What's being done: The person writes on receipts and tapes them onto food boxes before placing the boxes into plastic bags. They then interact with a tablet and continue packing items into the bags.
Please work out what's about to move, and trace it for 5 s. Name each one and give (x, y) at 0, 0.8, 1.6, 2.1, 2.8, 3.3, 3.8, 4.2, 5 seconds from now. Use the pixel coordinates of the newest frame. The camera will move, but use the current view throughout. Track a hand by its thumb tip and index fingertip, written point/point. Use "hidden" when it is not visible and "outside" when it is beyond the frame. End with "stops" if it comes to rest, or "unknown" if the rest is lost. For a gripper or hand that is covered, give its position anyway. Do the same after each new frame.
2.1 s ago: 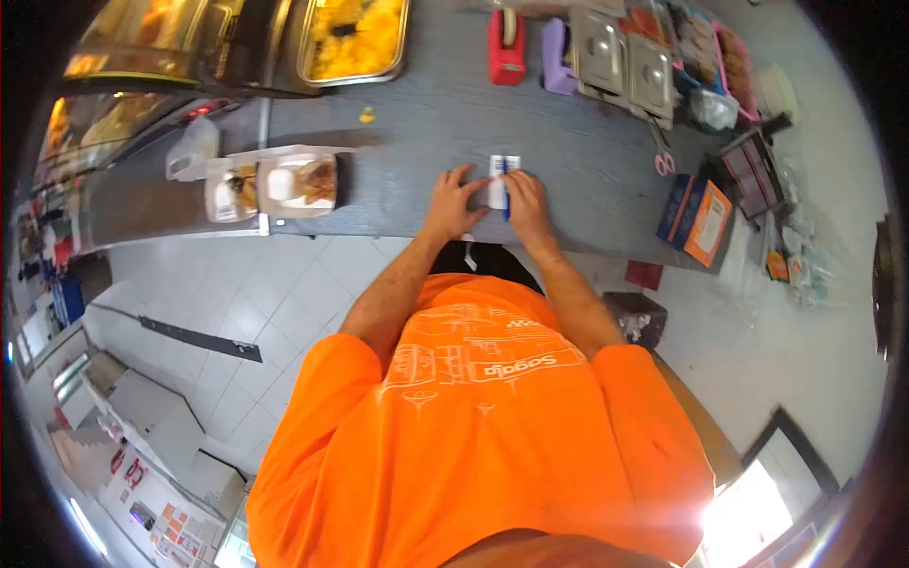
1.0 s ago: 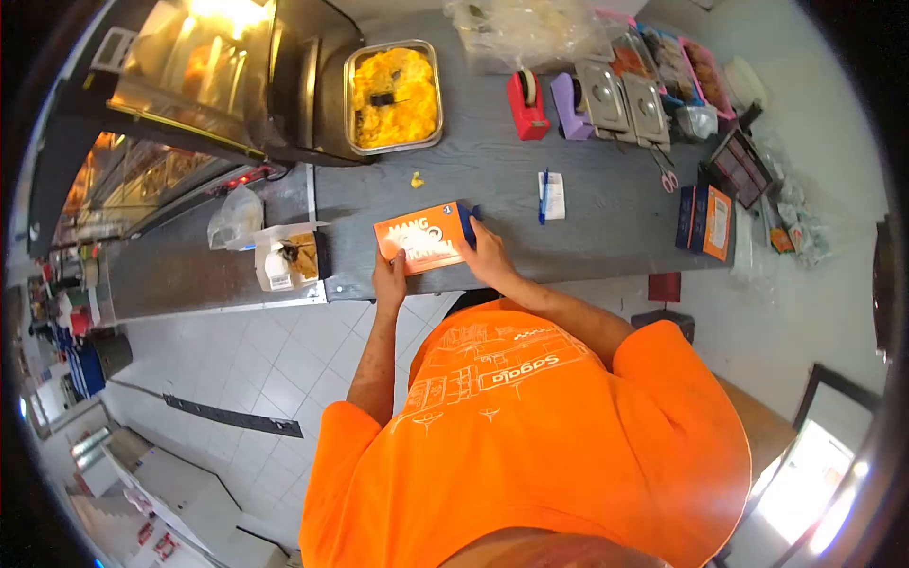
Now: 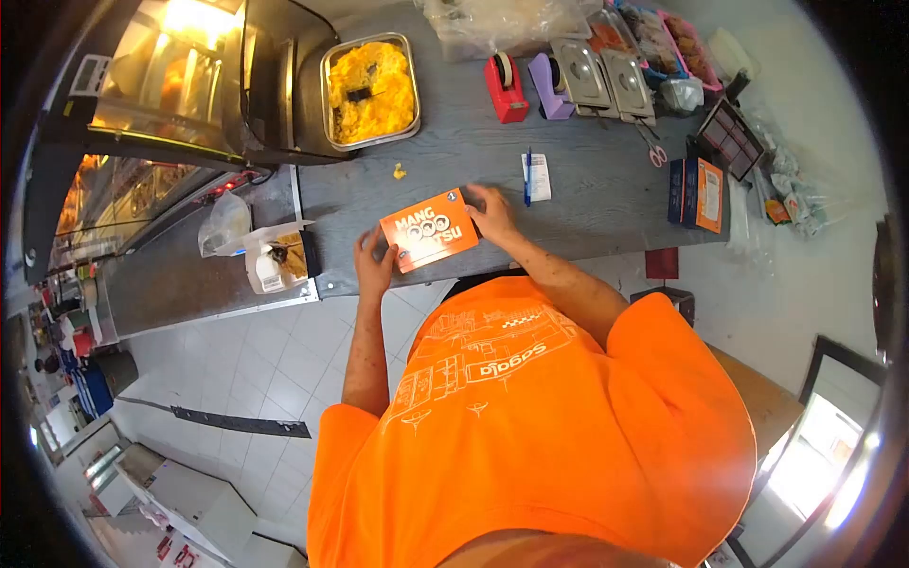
orange Mang Katsu food box: (429, 231) (473, 214) (490, 193) (487, 192) (485, 209) (498, 200) stops
white paper receipt: (537, 177) (537, 177) (537, 177) (537, 177) (534, 174) (502, 202) stops
left hand: (392, 243)/(378, 228) (472, 256)/(478, 228) (501, 233)/(489, 194) (502, 230)/(488, 194) (504, 231)/(478, 209) (506, 223)/(488, 204) (505, 219)/(492, 199) (505, 218)/(491, 199) (501, 226)/(490, 202)
right hand: (463, 214)/(465, 193) (513, 170)/(506, 155) (520, 116)/(520, 121) (507, 188)/(516, 194) (539, 175)/(545, 169) (507, 188)/(516, 179) (514, 104)/(513, 104) (488, 156)/(493, 164) (512, 102)/(523, 98)

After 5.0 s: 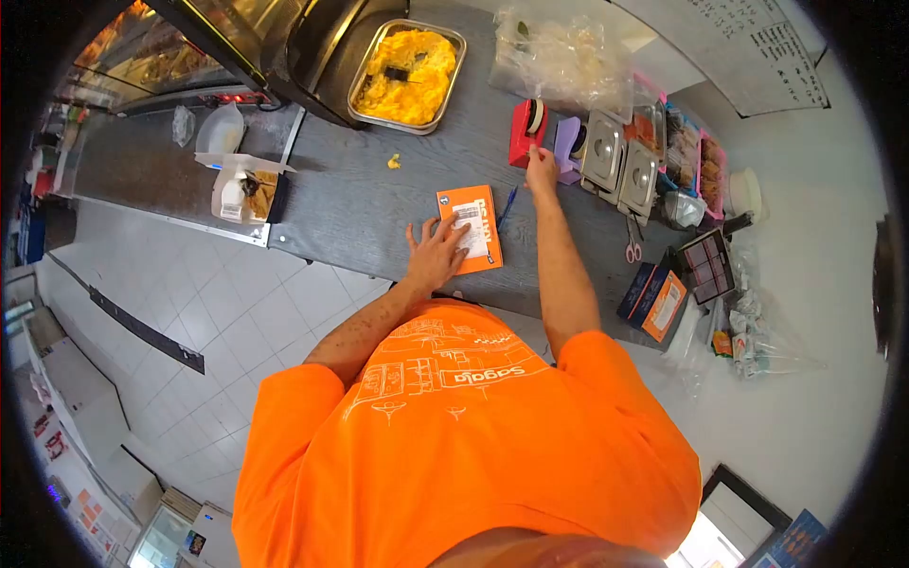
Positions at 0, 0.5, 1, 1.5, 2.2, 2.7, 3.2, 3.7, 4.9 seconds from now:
orange Mang Katsu food box: (470, 229) (470, 230) (469, 229) (454, 233) (471, 233) (464, 229) (464, 231) (454, 233) (609, 254)
white paper receipt: (473, 229) (470, 229) (468, 225) (468, 227) (492, 237) (481, 232) (469, 234) (457, 235) (614, 256)
small clear condiment packet: hidden hidden hidden hidden hidden (728, 196) (460, 196) hidden hidden
left hand: (464, 254)/(464, 229) (459, 258)/(464, 231) (460, 258)/(465, 229) (467, 251)/(461, 224) (477, 269)/(482, 234) (459, 256)/(459, 220) (444, 233)/(447, 225) (444, 226)/(448, 217) (317, 218)/(303, 211)
right hand: (528, 148)/(540, 149) (535, 170)/(538, 169) (476, 252)/(483, 265) (459, 283)/(473, 273) (690, 202)/(691, 198) (722, 209)/(727, 201) (462, 215)/(457, 210) (464, 209)/(468, 195) (619, 260)/(631, 256)

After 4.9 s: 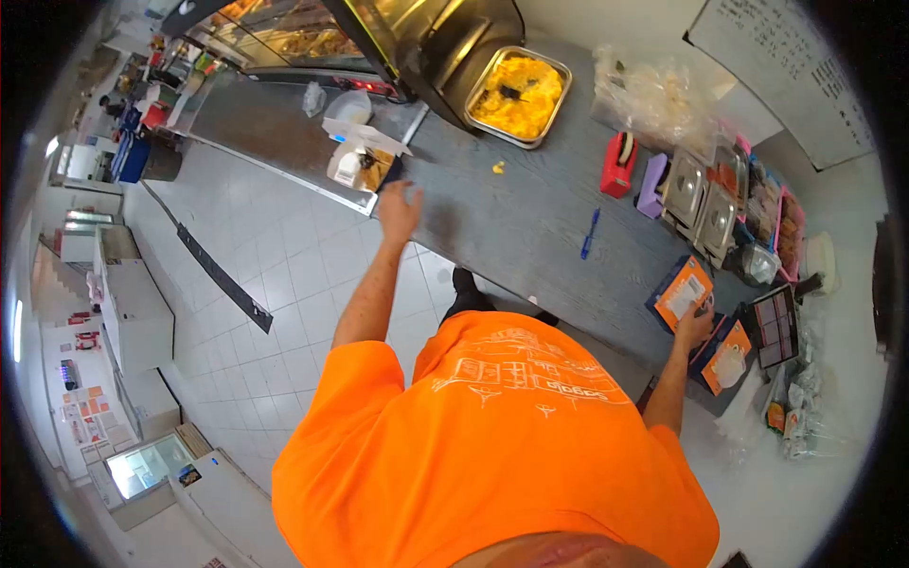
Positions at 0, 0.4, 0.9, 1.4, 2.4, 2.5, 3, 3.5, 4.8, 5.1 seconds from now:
white paper receipt: hidden hidden (414, 200) (454, 202) (488, 217) (486, 217) (487, 217) hidden (508, 191) (508, 191)
blue pen: (589, 234) (591, 219) (479, 220) (470, 226) (507, 247) (500, 250) (497, 253) (494, 250) (507, 196) (507, 196)
left hand: (422, 194)/(411, 186) (346, 177)/(337, 175) (401, 185)/(406, 197) (450, 175)/(451, 190) (475, 237)/(484, 207) stops
right hand: (690, 301)/(702, 300) (579, 219)/(595, 214) (450, 209)/(472, 202) (443, 209)/(461, 206) (501, 227)/(499, 225) (495, 232)/(492, 230) (491, 235)/(489, 236) (488, 232)/(486, 233) (414, 159)/(420, 130) (542, 198)/(555, 185)

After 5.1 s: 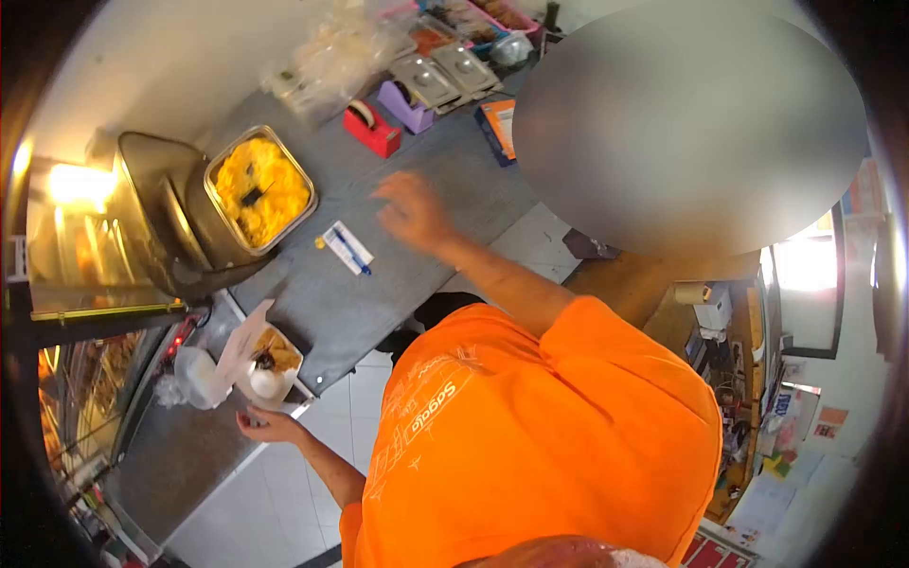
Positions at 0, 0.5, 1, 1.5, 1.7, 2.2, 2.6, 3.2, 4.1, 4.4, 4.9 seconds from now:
orange Mang Katsu food box: (498, 129) (537, 125) (505, 129) stops
white paper receipt: hidden (549, 124) (510, 127) stops
white paper receipt: hidden hidden (615, 126) (585, 113) (579, 113) (577, 113) (579, 106) (576, 108) (580, 110) stops
left hand: (248, 407)/(239, 413) (569, 139)/(568, 99) (566, 109)/(559, 108) (572, 126)/(569, 116) (578, 124)/(571, 113) (583, 129)/(581, 120) stops
right hand: (390, 216)/(385, 197) (622, 115)/(614, 126) (612, 134)/(606, 128) (589, 106)/(585, 102) (570, 106)/(569, 101) (562, 93)/(559, 94) (538, 84)/(537, 92) (370, 135)/(374, 145) (536, 100)/(533, 105) (561, 88)/(566, 99) (576, 95)/(567, 88)

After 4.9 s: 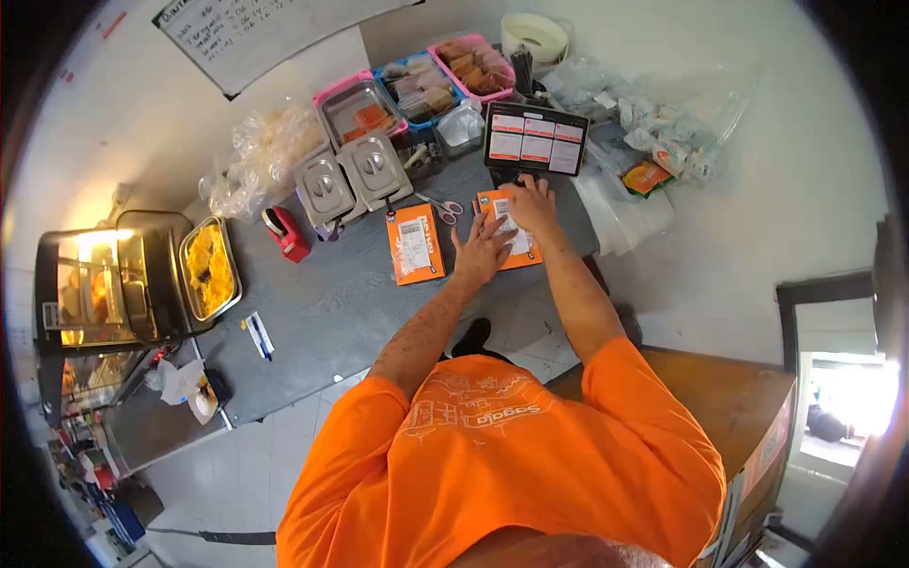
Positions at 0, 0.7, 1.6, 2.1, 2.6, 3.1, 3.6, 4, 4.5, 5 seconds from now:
orange Mang Katsu food box: (203, 395) (203, 395) (209, 398) (229, 381) (239, 382) (231, 384) (235, 378) (264, 371) (291, 334) (290, 332)
left hand: (507, 249)/(512, 234) (330, 355)/(307, 342) (206, 406)/(199, 406) (217, 405)/(220, 398) (223, 403)/(227, 397) (236, 409)/(225, 382) (251, 405)/(232, 382) (280, 399)/(255, 375) (308, 362)/(286, 339) (309, 358)/(286, 336)
right hand: (515, 198)/(506, 186) (389, 326)/(391, 325) (215, 389)/(218, 372) (229, 355)/(236, 350) (240, 357)/(245, 352) (247, 379)/(234, 373) (249, 320)/(247, 307) (285, 238)/(291, 243) (301, 256)/(306, 261) (309, 346)/(324, 350)

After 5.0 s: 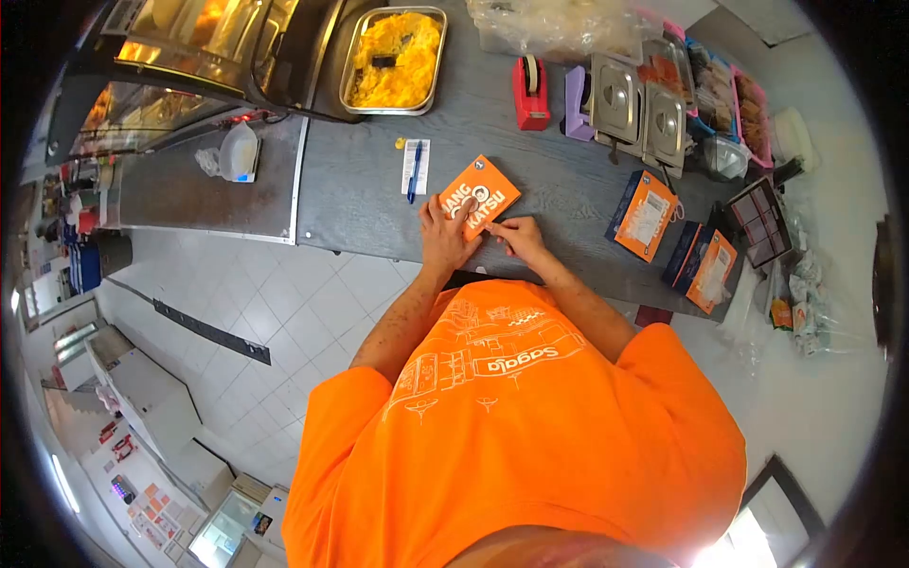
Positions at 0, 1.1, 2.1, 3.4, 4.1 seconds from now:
orange Mang Katsu food box: (476, 197) (468, 203) (472, 203) (489, 219) (489, 218)
white paper receipt: (415, 166) (417, 166) (473, 204) (489, 222) (491, 225)
left hand: (477, 238)/(472, 200) (407, 170)/(392, 162) (455, 214)/(451, 173) (476, 243)/(487, 197) (473, 247)/(486, 193)
right hand: (486, 226)/(495, 238) (536, 140)/(541, 136) (488, 182)/(495, 178) (546, 127)/(551, 126) (500, 262)/(512, 276)

